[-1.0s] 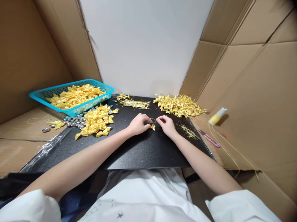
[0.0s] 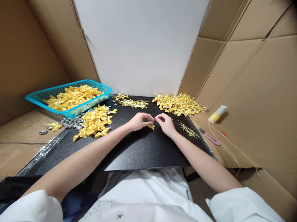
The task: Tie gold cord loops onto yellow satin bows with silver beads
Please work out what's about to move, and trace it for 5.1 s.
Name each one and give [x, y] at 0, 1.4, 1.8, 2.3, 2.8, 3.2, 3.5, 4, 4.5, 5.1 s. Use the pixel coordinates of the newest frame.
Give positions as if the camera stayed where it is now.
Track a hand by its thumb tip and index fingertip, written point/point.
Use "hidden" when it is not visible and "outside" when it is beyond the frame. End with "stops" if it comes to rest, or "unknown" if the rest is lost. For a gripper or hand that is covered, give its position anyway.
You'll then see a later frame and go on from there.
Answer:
left hand: [153, 123]/[154, 123] [152, 121]/[149, 120] [151, 123]/[149, 121] [151, 120]/[148, 120] [150, 119]/[149, 119] [150, 121]/[148, 120] [149, 123]/[148, 123] stops
right hand: [156, 118]/[155, 120] [150, 125]/[150, 126] [150, 125]/[150, 127] [152, 124]/[151, 126] [153, 123]/[151, 125] [152, 121]/[150, 119] [150, 121]/[149, 122] [150, 120]/[149, 122] [151, 118]/[151, 119] [153, 116]/[153, 118]

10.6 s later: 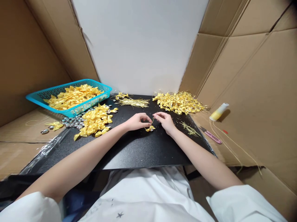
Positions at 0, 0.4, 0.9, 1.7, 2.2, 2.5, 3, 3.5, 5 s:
left hand: [151, 125]/[151, 124] [152, 126]/[151, 126] [153, 125]/[153, 124] [150, 129]/[152, 124] [154, 126]/[153, 127] [154, 125]/[153, 126] [156, 125]/[155, 124] [151, 125]/[149, 121] [148, 126]/[147, 132]
right hand: [153, 115]/[153, 116] [153, 115]/[153, 116] [153, 115]/[153, 116] [154, 114]/[154, 115] [154, 114]/[154, 115] [154, 114]/[154, 116] [154, 114]/[154, 116] [156, 117]/[157, 118] [150, 128]/[151, 128]

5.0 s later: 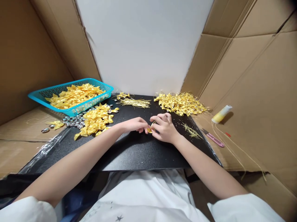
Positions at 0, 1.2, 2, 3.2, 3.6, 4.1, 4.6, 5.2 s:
yellow satin bow with silver bead: [150, 130] [152, 123] [154, 122] [149, 120] [149, 121] [150, 120] [147, 125] [153, 129]
left hand: [149, 127]/[148, 134] [150, 125]/[149, 129] [155, 124]/[153, 123] [150, 120]/[148, 121] [151, 120]/[148, 122] [150, 119]/[146, 121] [143, 119]/[142, 120] [154, 129]/[154, 128]
right hand: [151, 129]/[152, 129] [154, 124]/[153, 126] [156, 123]/[156, 124] [154, 125]/[153, 128] [153, 126]/[153, 130] [150, 127]/[152, 129] [152, 128]/[152, 133] [154, 126]/[155, 131]

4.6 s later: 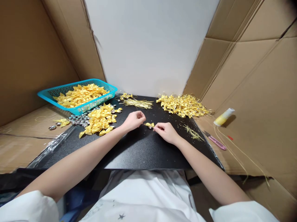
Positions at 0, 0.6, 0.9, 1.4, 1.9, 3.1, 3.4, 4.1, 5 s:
yellow satin bow with silver bead: [149, 125] [156, 130] [157, 130] [159, 131] [157, 131] [157, 128] [158, 128] [155, 133] [155, 126]
gold cord piece: [153, 128] [154, 123] [155, 123] [157, 125] [159, 123] [155, 131] [154, 132] [156, 127] [157, 124]
left hand: [146, 119]/[144, 120] [156, 129]/[156, 128] [157, 130]/[156, 131] [158, 130]/[158, 130] [157, 128]/[156, 131] [157, 127]/[158, 126] [158, 128]/[158, 124] [158, 129]/[156, 131] [155, 121]/[156, 124]
right hand: [154, 128]/[154, 133] [156, 126]/[157, 132] [158, 125]/[159, 130] [159, 124]/[160, 130] [162, 121]/[166, 126] [156, 130]/[156, 134] [157, 127]/[156, 130] [156, 126]/[155, 123] [157, 125]/[159, 126]

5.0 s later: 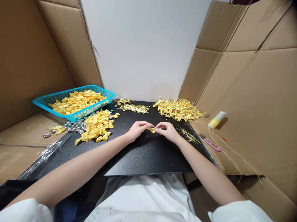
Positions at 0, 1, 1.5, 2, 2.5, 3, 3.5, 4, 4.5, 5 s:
left hand: [152, 126]/[153, 128] [154, 126]/[153, 130] [153, 128]/[152, 131] [152, 130]/[150, 133] [151, 130]/[151, 132] [151, 133]/[150, 135] [150, 132]/[151, 133] stops

